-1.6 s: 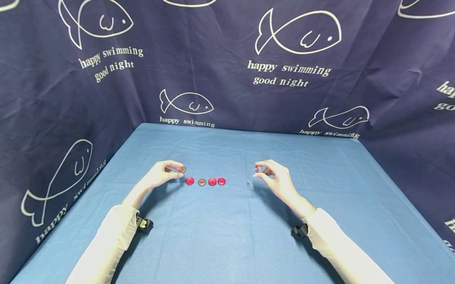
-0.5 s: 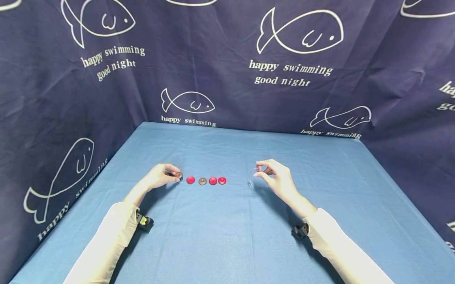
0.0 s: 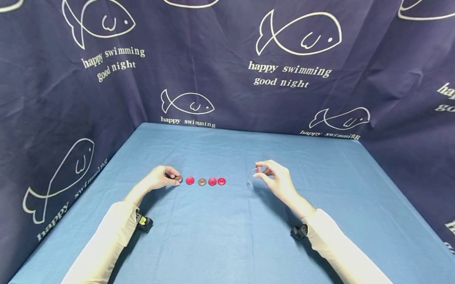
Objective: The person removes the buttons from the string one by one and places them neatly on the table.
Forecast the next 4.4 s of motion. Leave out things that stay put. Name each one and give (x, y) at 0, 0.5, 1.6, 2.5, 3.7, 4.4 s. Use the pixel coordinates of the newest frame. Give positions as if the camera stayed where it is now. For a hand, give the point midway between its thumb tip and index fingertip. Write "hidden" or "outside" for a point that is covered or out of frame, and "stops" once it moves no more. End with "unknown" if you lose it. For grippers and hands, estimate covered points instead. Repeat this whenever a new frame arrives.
left hand: (183, 180) (186, 181) (197, 171) (218, 169) (244, 174) (251, 172)

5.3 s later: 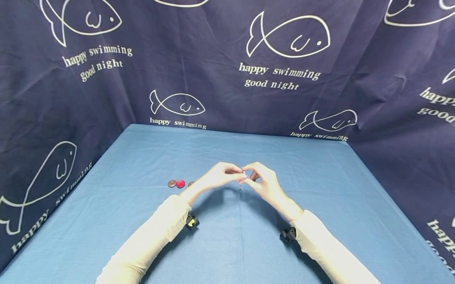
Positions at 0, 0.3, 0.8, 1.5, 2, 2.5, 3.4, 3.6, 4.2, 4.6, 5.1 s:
small pink button: (244, 174) (242, 173) (240, 172) (238, 173) (237, 172) (235, 171) (233, 171) (233, 170) (231, 170) (230, 170) (227, 169)
thin white string: (240, 181) (239, 182) (237, 181) (236, 180) (235, 175) (237, 174) (240, 172) stops
left hand: (249, 176) (247, 175) (245, 174) (242, 176) (242, 174) (240, 174) (238, 173) (238, 173) (236, 173) (234, 172) (232, 172)
right hand: (246, 177) (246, 176) (250, 174) (253, 174) (254, 175) (255, 175) (260, 174) (261, 174) (264, 174) stops

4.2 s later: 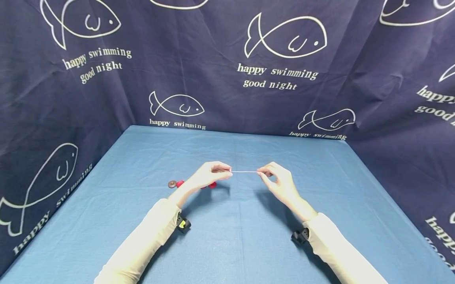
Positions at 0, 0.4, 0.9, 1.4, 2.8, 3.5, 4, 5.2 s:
small pink button: (230, 170) (229, 170) (226, 169) (223, 170) (211, 169) (201, 169) (195, 170) (176, 171)
thin white string: (242, 171) (243, 172) (242, 172) (242, 171) (252, 185) (253, 187) (258, 188) (259, 187)
left hand: (235, 173) (233, 172) (231, 172) (227, 172) (216, 171) (204, 171) (198, 171) (180, 172)
right hand: (263, 173) (264, 173) (264, 173) (264, 172) (264, 172) (266, 174) (272, 174) (277, 178)

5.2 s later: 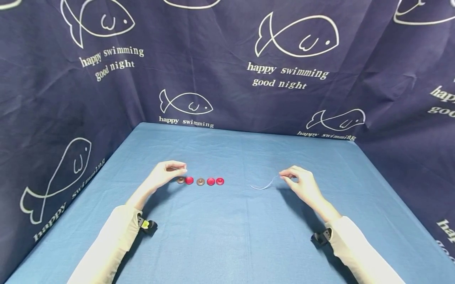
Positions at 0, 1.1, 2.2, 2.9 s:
small pink button: (186, 167) (176, 173) (173, 179) (171, 180)
left hand: (189, 168) (179, 174) (176, 180) (176, 177)
right hand: (285, 176) (290, 180) (296, 184) (297, 187)

